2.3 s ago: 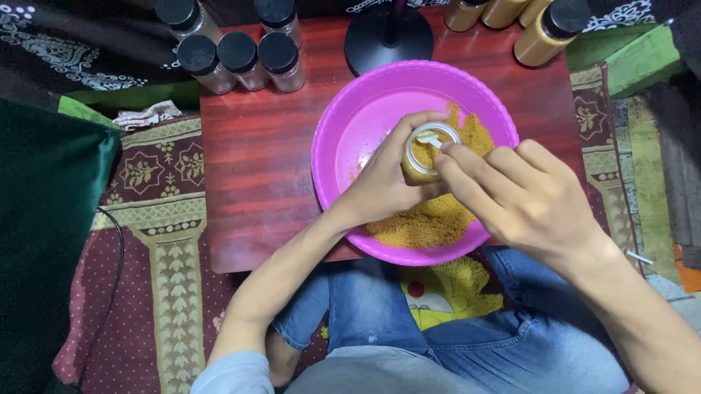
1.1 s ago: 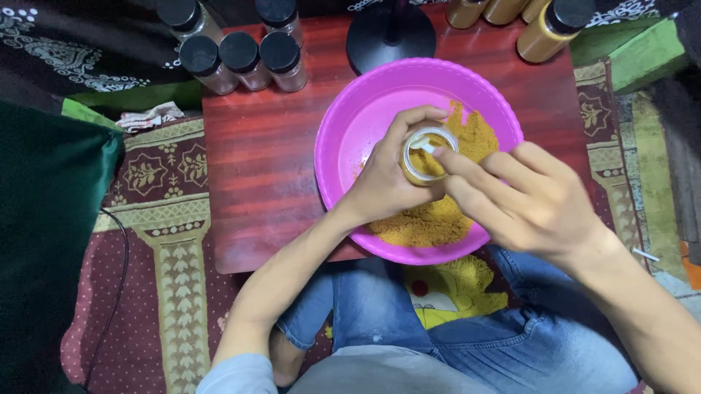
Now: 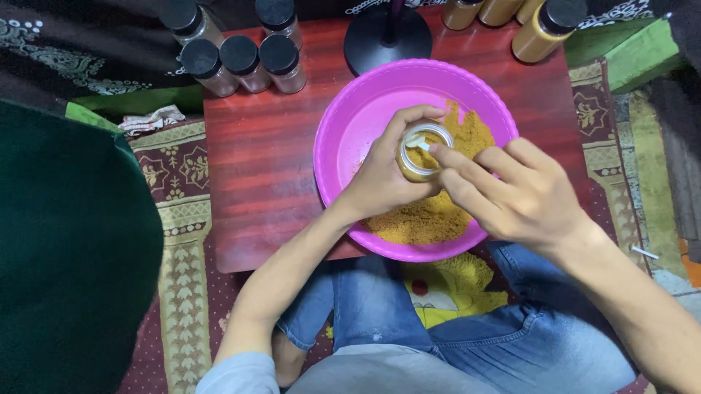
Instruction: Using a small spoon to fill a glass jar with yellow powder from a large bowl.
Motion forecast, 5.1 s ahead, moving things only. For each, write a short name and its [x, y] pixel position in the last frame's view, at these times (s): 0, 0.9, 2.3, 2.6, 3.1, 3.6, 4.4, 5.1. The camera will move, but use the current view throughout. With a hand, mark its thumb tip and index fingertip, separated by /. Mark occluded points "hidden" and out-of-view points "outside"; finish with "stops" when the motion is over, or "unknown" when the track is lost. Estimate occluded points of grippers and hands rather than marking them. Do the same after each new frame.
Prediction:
left hand: [438, 188]/[436, 113] [449, 179]/[427, 99] [441, 180]/[421, 97] [444, 186]/[419, 99] [444, 179]/[413, 98] [447, 176]/[414, 100] [446, 176]/[412, 105] [446, 183]/[413, 97]
right hand: [449, 171]/[448, 164] [451, 162]/[451, 159] [439, 167]/[442, 166] [439, 166]/[450, 169] [470, 161]/[468, 162] [457, 156]/[454, 154] [447, 164]/[447, 159] [453, 162]/[459, 164]

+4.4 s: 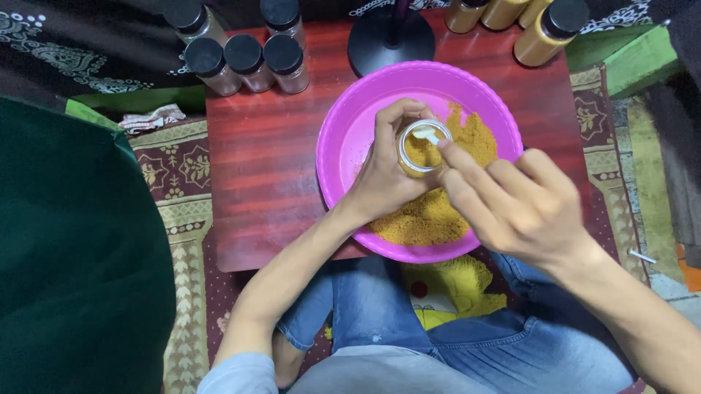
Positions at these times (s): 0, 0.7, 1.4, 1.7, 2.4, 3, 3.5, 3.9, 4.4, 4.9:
small white plastic spoon: [433, 139] [433, 139] [422, 154] [428, 144] [440, 141] [430, 147] [437, 136] [434, 139] [441, 131] [432, 134]
left hand: [451, 177]/[419, 105] [451, 184]/[420, 97] [444, 195]/[429, 101] [450, 192]/[421, 101] [446, 185]/[424, 100] [451, 187]/[425, 110] [458, 179]/[416, 102] [453, 180]/[424, 102] [447, 169]/[419, 99] [444, 171]/[414, 98]
right hand: [453, 165]/[454, 159] [460, 163]/[466, 164] [444, 178]/[446, 180] [453, 166]/[456, 166] [466, 164]/[464, 163] [457, 172]/[454, 171] [459, 159]/[476, 169] [449, 165]/[460, 166] [456, 153]/[465, 153] [458, 161]/[452, 156]

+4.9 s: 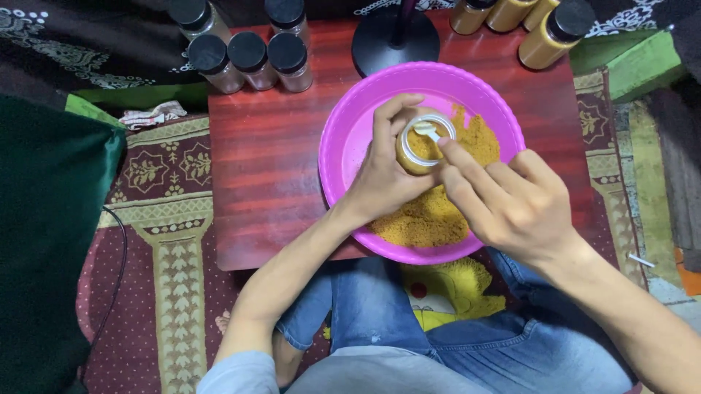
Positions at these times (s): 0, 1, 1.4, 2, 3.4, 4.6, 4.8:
open glass jar of yellow powder: [425, 146] [421, 159] [422, 167] [426, 165] [426, 158] [424, 144] [425, 145]
small white plastic spoon: [434, 135] [425, 151] [421, 161] [429, 153] [442, 147] [435, 133] [439, 133]
left hand: [445, 171]/[416, 98] [433, 195]/[429, 102] [426, 204]/[436, 105] [435, 199]/[436, 105] [438, 190]/[428, 105] [444, 177]/[422, 97] [443, 179]/[425, 94]
right hand: [459, 162]/[454, 156] [456, 176]/[452, 174] [451, 186]/[449, 185] [461, 175]/[456, 176] [481, 172]/[476, 176] [459, 159]/[453, 150] [457, 156]/[470, 162]

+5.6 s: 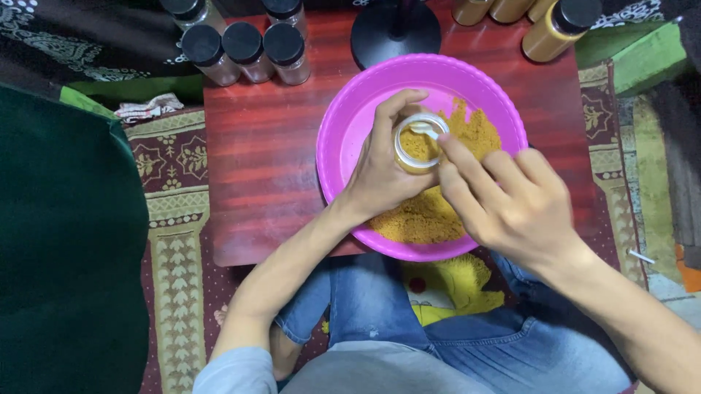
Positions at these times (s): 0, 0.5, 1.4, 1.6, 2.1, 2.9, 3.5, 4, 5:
open glass jar of yellow powder: [422, 143] [431, 141] [424, 148] [421, 153] [423, 156] [418, 159] [415, 158] [420, 164] [420, 157]
small white plastic spoon: [432, 134] [442, 127] [432, 140] [428, 143] [425, 146] [430, 148] [430, 149] [432, 152] [440, 152]
left hand: [448, 169]/[419, 94] [449, 175]/[416, 87] [436, 186]/[429, 94] [443, 190]/[429, 97] [431, 194]/[430, 132] [434, 197]/[430, 129] [429, 189]/[442, 131] [428, 200]/[439, 136] [436, 186]/[432, 125]
right hand: [460, 161]/[454, 151] [467, 153]/[473, 162] [455, 166]/[464, 175] [451, 168]/[463, 176] [453, 176]/[454, 174] [449, 179]/[468, 186] [467, 184]/[474, 188] [468, 183]/[471, 186] [469, 182]/[474, 181]

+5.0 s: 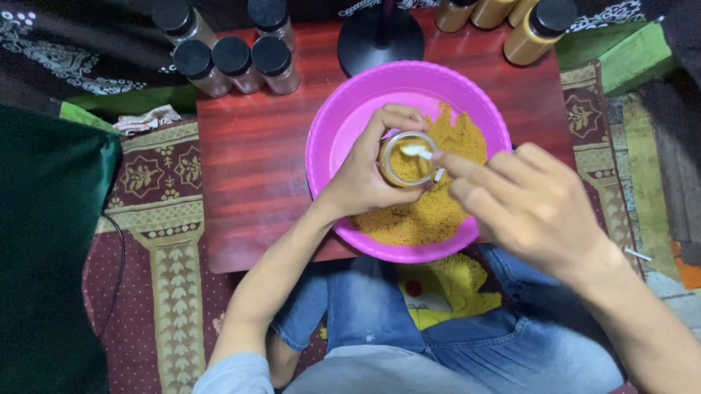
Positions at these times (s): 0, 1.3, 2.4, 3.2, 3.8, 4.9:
open glass jar of yellow powder: [407, 160] [409, 161] [407, 152] [416, 146] [408, 148] [419, 145]
small white plastic spoon: [425, 154] [419, 174] [418, 145] [425, 135] [422, 135] [429, 131]
left hand: [425, 188]/[418, 128] [424, 199]/[428, 117] [423, 186]/[411, 125] [431, 180]/[419, 116] [428, 177]/[407, 116] [427, 179]/[410, 101]
right hand: [454, 183]/[459, 182] [474, 189]/[443, 168] [452, 179]/[434, 154] [451, 162]/[439, 141] [454, 163]/[439, 143] [452, 156]/[444, 138]

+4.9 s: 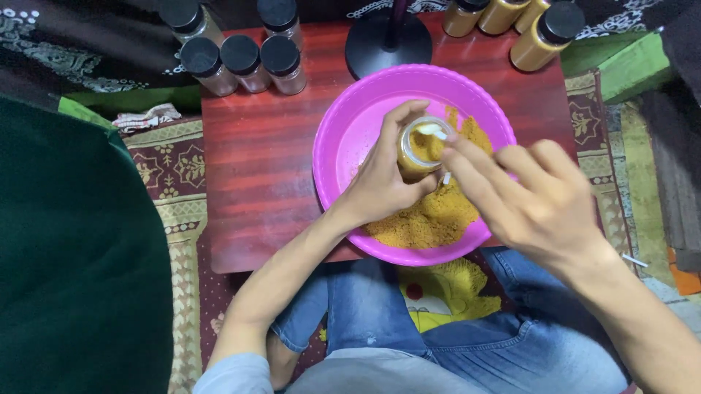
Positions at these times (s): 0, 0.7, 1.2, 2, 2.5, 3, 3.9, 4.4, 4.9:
open glass jar of yellow powder: [426, 148] [419, 151] [423, 149] [418, 156] [424, 158] [425, 148] [423, 153] [422, 153] [420, 163]
small white plastic spoon: [439, 134] [429, 141] [442, 137] [424, 149] [431, 153] [433, 146] [430, 163] [438, 143] [427, 158]
left hand: [434, 182]/[419, 104] [444, 179]/[428, 115] [443, 180]/[427, 108] [444, 203]/[436, 119] [442, 195]/[431, 113] [442, 189]/[433, 113] [447, 190]/[435, 114] [450, 187]/[438, 122] [436, 201]/[432, 137]
right hand: [462, 159]/[454, 141] [455, 168]/[444, 150] [486, 158]/[463, 138] [456, 178]/[440, 154] [462, 185]/[452, 163] [470, 173]/[452, 152] [474, 178]/[460, 153] [480, 161]/[463, 134] [468, 185]/[446, 164]

